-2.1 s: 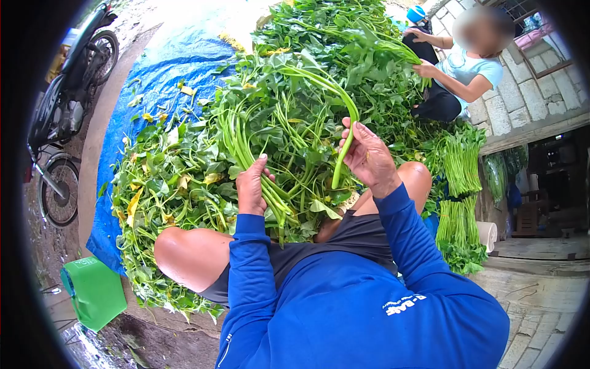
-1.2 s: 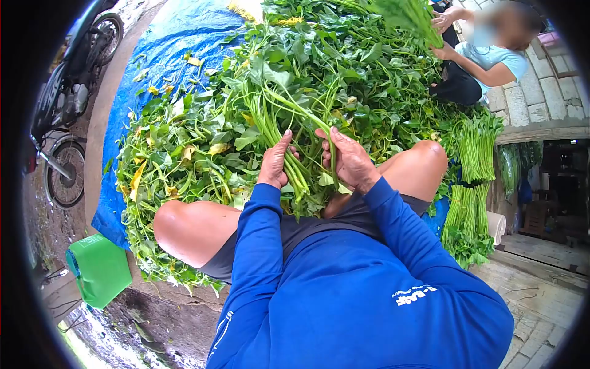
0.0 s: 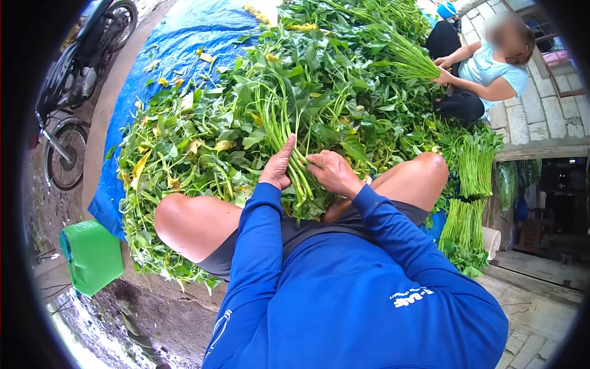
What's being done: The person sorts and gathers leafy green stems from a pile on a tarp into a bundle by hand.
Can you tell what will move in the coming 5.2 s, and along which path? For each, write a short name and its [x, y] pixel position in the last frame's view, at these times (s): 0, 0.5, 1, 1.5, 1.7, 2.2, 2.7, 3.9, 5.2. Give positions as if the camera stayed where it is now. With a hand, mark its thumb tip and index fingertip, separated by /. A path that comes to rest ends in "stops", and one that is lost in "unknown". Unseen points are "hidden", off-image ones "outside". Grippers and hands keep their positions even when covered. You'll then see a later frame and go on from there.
bundle of leafy green stems: [279, 137] [272, 139] [271, 133] [281, 122] [283, 128] [227, 125] [232, 124] [255, 124] [275, 139]
curved leafy green stem: hidden hidden hidden hidden hidden hidden hidden [387, 102] [300, 156]
left hand: [291, 135]/[298, 145] [289, 138]/[285, 145] [290, 142]/[293, 152] [296, 139]/[294, 146] [305, 145]/[302, 154] [250, 123]/[252, 135] [254, 122]/[252, 133] [279, 125]/[275, 136] [285, 136]/[298, 145]
right hand: [309, 168]/[309, 158] [304, 173]/[304, 173] [299, 142]/[299, 131] [308, 85]/[308, 89] [292, 90]/[287, 94] [279, 189]/[278, 166] [325, 137]/[330, 136] [392, 108]/[380, 100] [304, 164]/[302, 155]

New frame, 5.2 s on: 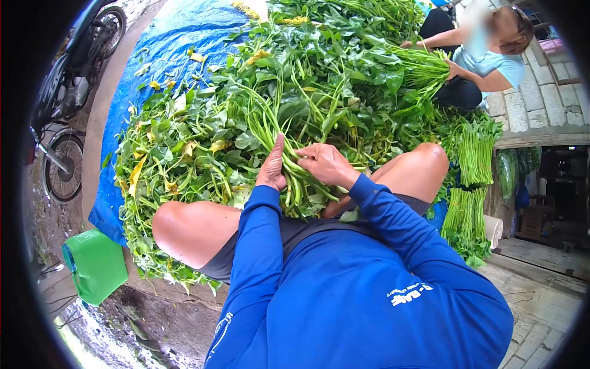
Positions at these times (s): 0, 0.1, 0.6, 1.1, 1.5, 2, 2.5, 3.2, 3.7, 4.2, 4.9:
bundle of leafy green stems: [270, 137] [273, 136] [254, 119] [238, 112] [172, 100] [196, 106] [223, 125] [231, 119] [227, 125] [226, 121] [261, 107]
small green leaf sprig: hidden hidden hidden [307, 151] [337, 144] [287, 114] hidden hidden hidden hidden hidden
leafy green stem: hidden hidden hidden hidden hidden hidden hidden [306, 94] [306, 94] [330, 70] [425, 65]
left hand: [280, 133]/[294, 141] [291, 136]/[295, 144] [278, 123]/[273, 131] [264, 116]/[261, 123] [185, 106]/[184, 116] [219, 109]/[212, 118] [248, 125]/[241, 130] [256, 120]/[252, 126] [251, 125]/[247, 131] [251, 123]/[249, 130] [284, 112]/[280, 118]
right hand: [301, 161]/[299, 151] [298, 163]/[296, 155] [334, 163]/[328, 155] [329, 213]/[329, 209] [355, 154]/[360, 151] [296, 153]/[294, 146] [235, 32]/[232, 33] [338, 109]/[342, 106] [334, 101]/[335, 101] [334, 81]/[337, 81] [437, 95]/[433, 88]

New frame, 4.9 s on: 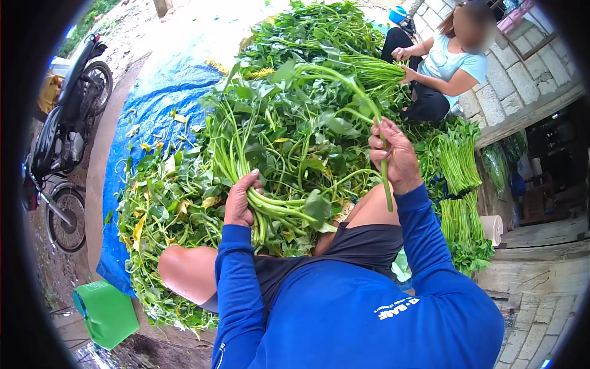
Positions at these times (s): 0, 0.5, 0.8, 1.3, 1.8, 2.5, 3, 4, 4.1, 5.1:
bundle of leafy green stems: [235, 168] [261, 180] [264, 180] [265, 183] [255, 182] [216, 174] [199, 159] [229, 179] [232, 178] [235, 176]
leafy green stem: [367, 100] [294, 175] [292, 195] [291, 215] hidden hidden hidden hidden hidden hidden
short leafy green stem: hidden hidden hidden hidden hidden hidden hidden [303, 136] [306, 120] [300, 125]
left hand: [255, 170]/[253, 175] [277, 182]/[276, 187] [274, 182]/[281, 189] [281, 183]/[278, 192] [275, 185]/[274, 189] [239, 173]/[239, 180] [221, 166]/[217, 174] [253, 186]/[252, 191] [256, 187]/[254, 191] [260, 185]/[256, 189]
right hand: [385, 124]/[380, 118] [306, 184]/[305, 183] [302, 205]/[303, 206] [291, 215]/[292, 217] [292, 222]/[298, 207] [290, 219]/[287, 227] [302, 258]/[300, 255] [313, 175]/[311, 168] [312, 162]/[310, 155] [329, 152]/[328, 150]

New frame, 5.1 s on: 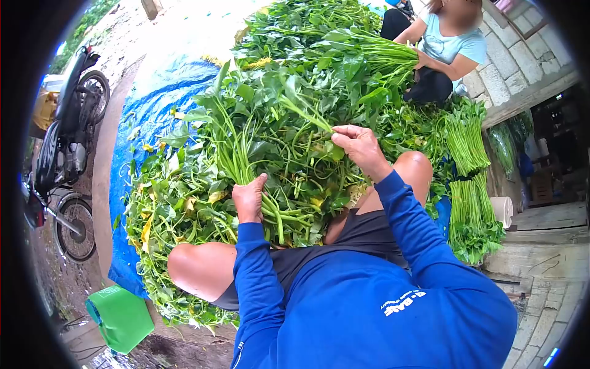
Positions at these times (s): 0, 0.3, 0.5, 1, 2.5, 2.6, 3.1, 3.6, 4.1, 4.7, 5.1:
bundle of leafy green stems: [239, 168] [236, 169] [236, 167] [243, 167] [217, 178] [210, 174] [226, 168] [232, 167] [251, 167] [258, 168] [267, 166]
thin leafy green stem: hidden hidden hidden hidden hidden [282, 139] [317, 110] [338, 100] [334, 108] [269, 160] hidden
left hand: [265, 175]/[261, 179] [263, 180]/[260, 185] [263, 176]/[260, 182] [268, 174]/[266, 181] [238, 176]/[239, 181] [231, 175]/[233, 180] [247, 173]/[248, 178] [252, 170]/[254, 180] [271, 172]/[272, 180] [283, 178]/[280, 173] [288, 181]/[284, 179]
right hand: [334, 137]/[333, 135] [337, 138]/[337, 137] [340, 126]/[342, 124] [320, 135]/[322, 135] [262, 179]/[260, 169] [283, 137]/[285, 139] [304, 131]/[308, 131] [330, 96]/[331, 96] [336, 113]/[331, 108] [271, 166]/[271, 161] [265, 141]/[273, 139]

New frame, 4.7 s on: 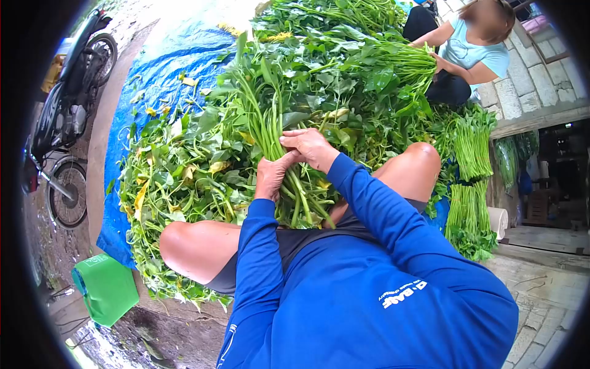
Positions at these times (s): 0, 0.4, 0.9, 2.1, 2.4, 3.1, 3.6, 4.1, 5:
bundle of leafy green stems: [269, 140] [279, 139] [277, 140] [271, 125] [258, 128] [291, 142] [292, 143] [294, 148] [289, 145]
thick leafy green stem: hidden hidden hidden [329, 86] [355, 68] [319, 127] [386, 92] [310, 161] hidden
left hand: [295, 154]/[292, 148] [300, 158]/[295, 155] [297, 161]/[292, 154] [267, 158]/[250, 143] [247, 161]/[240, 148] [305, 154]/[304, 155] [310, 156]/[306, 156] [305, 158]/[306, 160] [302, 159]/[298, 161]
right hand: [283, 140]/[283, 136] [282, 112]/[289, 112] [288, 114]/[287, 111] [337, 84]/[333, 81] [407, 57]/[400, 49] [313, 161]/[316, 163] [387, 106]/[387, 99] [313, 170]/[312, 171] [278, 119]/[279, 116]

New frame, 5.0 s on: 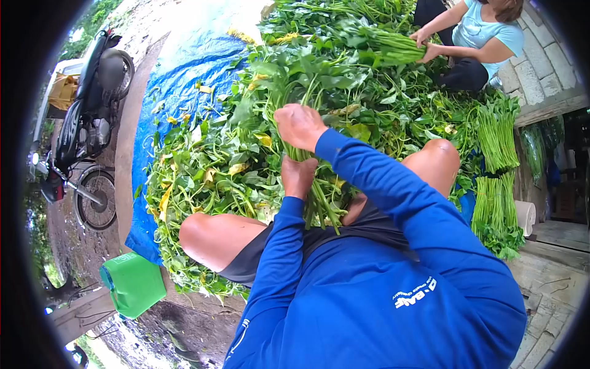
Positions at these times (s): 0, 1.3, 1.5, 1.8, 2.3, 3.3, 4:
bundle of leafy green stems: [297, 146] [170, 140] [159, 144] [141, 158] [131, 192] [120, 231] [115, 225]
clump of green and yellow leaves: hidden hidden hidden [275, 195] [292, 189] [179, 140] hidden
left hand: [312, 159]/[308, 161] [190, 139]/[189, 147] [177, 141]/[177, 149] [156, 148]/[157, 154] [136, 177]/[139, 177] [122, 212]/[125, 216] [124, 208]/[126, 210]
right hand: [282, 121]/[284, 119] [350, 128]/[374, 127] [324, 116]/[338, 94] [292, 206]/[277, 192] [306, 211]/[294, 203] [185, 107]/[166, 107] [308, 140]/[302, 139]

